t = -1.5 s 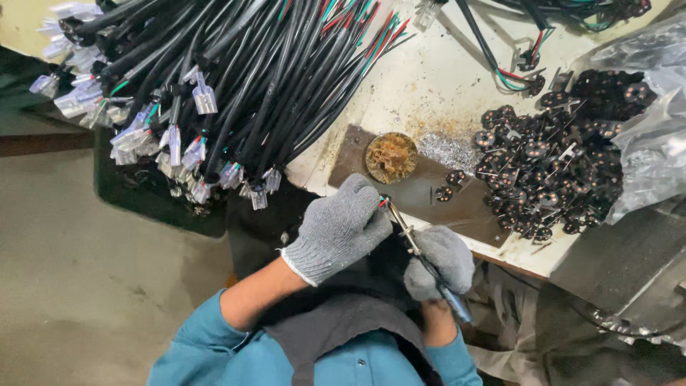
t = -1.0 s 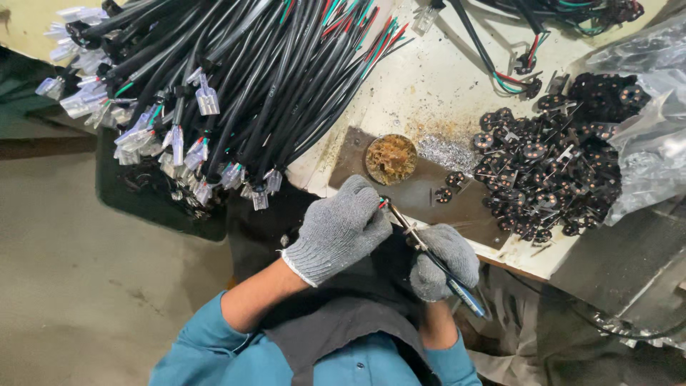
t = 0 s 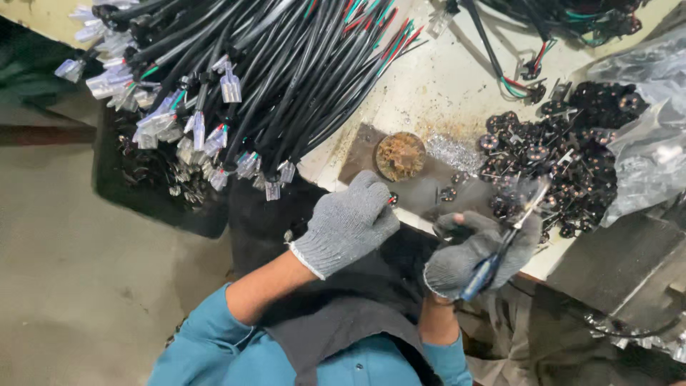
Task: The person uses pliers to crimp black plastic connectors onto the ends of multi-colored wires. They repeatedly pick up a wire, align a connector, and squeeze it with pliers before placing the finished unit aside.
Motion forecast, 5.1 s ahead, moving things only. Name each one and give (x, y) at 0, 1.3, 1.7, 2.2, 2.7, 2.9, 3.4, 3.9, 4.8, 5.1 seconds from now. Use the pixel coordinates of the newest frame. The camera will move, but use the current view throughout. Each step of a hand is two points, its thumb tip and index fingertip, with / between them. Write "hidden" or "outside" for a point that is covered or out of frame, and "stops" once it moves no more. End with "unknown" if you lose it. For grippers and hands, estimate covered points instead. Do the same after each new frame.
blue-handled soldering iron: (504, 247) (443, 223) (432, 218) (453, 229) (463, 222) (513, 154) (537, 137) (519, 183) (610, 144) (600, 115)
black cable with colored wires: (385, 202) (392, 201) (390, 199) (385, 198) (372, 194) stops
round black connector: (448, 194) (410, 196) (405, 193) (415, 195) stops
round black connector: (460, 179) (460, 179) (460, 179) (460, 179) (453, 197) stops
clear plastic bag of connectors: (646, 123) (646, 123) (646, 123) (646, 123) (646, 123) (646, 123) (646, 123) (646, 123) outside outside
left hand: (394, 213)/(381, 205) (400, 216)/(383, 205) (399, 213)/(381, 203) (390, 208)/(375, 202) (383, 202)/(367, 195) stops
right hand: (490, 224)/(520, 210) (414, 208)/(447, 195) (410, 204)/(437, 189) (437, 209)/(467, 199) (442, 199)/(474, 184) (487, 130)/(534, 108) (543, 113)/(567, 83) (516, 153)/(536, 123) (595, 127)/(606, 108) (572, 103)/(589, 84)

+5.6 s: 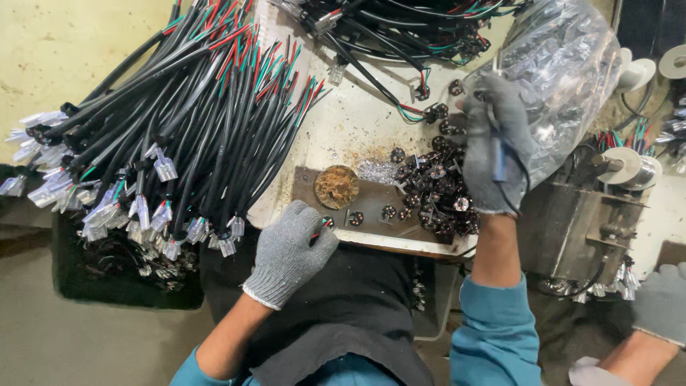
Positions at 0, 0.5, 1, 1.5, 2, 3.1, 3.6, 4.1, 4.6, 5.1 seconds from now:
blue-handled soldering iron: (496, 129) (476, 141) (464, 137) (482, 208) (393, 243) (391, 234) (403, 245) (412, 255) (395, 273) (429, 255)
black cable with colored wires: (319, 228) (322, 229) (322, 228) (321, 225) (316, 234) (373, 53) (369, 78) stops
black cable with colored wires: hidden hidden hidden hidden hidden hidden hidden (254, 150) (347, 270) (355, 268)
clear plastic bag of connectors: (557, 80) (547, 80) (548, 78) (528, 103) stops
left hand: (331, 232)/(314, 234) (333, 233)/(316, 233) (334, 232)/(317, 232) (333, 225)/(318, 223) (326, 233)/(312, 233) (380, 73)/outside (266, 169)/(252, 167) (253, 155)/(242, 157) (346, 283)/(350, 273) (342, 271)/(345, 271)
right hand: (484, 114)/(497, 87) (460, 124)/(465, 103) (451, 134)/(463, 101) (471, 176)/(487, 159) (386, 242)/(387, 234) (366, 221)/(382, 212) (411, 226)/(391, 215) (398, 239)/(409, 214) (376, 259)/(392, 245) (394, 255)/(409, 234)

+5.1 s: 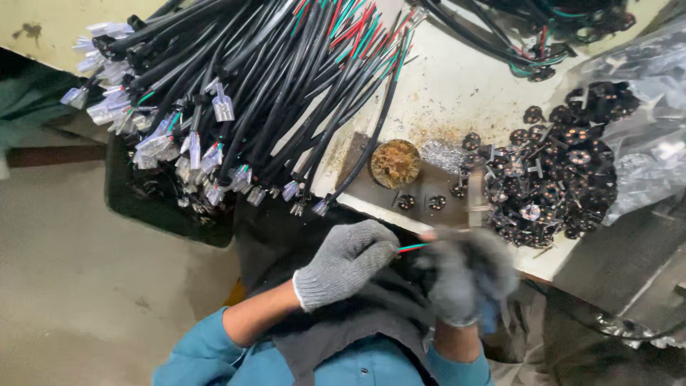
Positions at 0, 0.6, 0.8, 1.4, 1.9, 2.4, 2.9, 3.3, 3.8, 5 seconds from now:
blue-handled soldering iron: (480, 257) (461, 252) (458, 256) (459, 251) (459, 247) (417, 234) (450, 271) (431, 277) (420, 271) (434, 272)
black cable with colored wires: (394, 251) (386, 256) (376, 266) (387, 260) (378, 253) (369, 192) (374, 223) (376, 225) stops
left hand: (381, 251)/(383, 252) (384, 263)/(388, 258) (380, 261)/(385, 271) (399, 262)/(394, 253) (391, 252)/(388, 244) (380, 196)/(374, 187) (387, 227)/(380, 216) (390, 230)/(381, 217) (393, 225)/(381, 215) (394, 229)/(382, 221)
right hand: (441, 248)/(463, 229) (412, 260)/(455, 229) (411, 256)/(453, 233) (411, 251)/(454, 222) (415, 242)/(457, 218) (406, 219)/(414, 206) (439, 259)/(441, 250) (423, 263)/(426, 253) stops

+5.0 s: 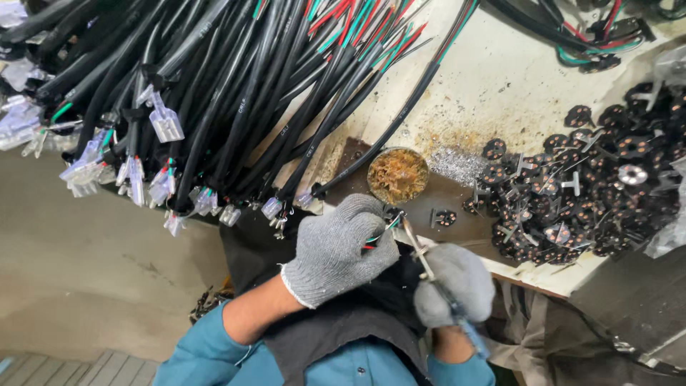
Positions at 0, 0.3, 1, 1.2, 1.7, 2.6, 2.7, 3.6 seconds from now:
blue-handled soldering iron: (437, 284) (445, 279) (505, 282) (478, 278) (464, 234) (454, 237) (492, 211) (441, 215)
black cable with colored wires: (373, 239) (373, 236) (376, 229) (376, 232) (376, 226) (365, 228) stops
round black connector: (446, 218) (446, 218) (446, 218) (446, 218) (439, 205) (432, 208) hidden hidden
left hand: (394, 239)/(380, 231) (396, 234)/(381, 230) (397, 230)/(382, 223) (396, 229)/(381, 224) (397, 226)/(383, 219) (387, 222)/(374, 216) (385, 220)/(371, 216) (385, 221)/(369, 222)
right hand: (427, 268)/(426, 258) (437, 264)/(433, 251) (501, 298)/(488, 265) (472, 298)/(462, 258) (430, 216)/(466, 212) (433, 207)/(459, 201) (455, 193)/(472, 192) (447, 192)/(447, 172)

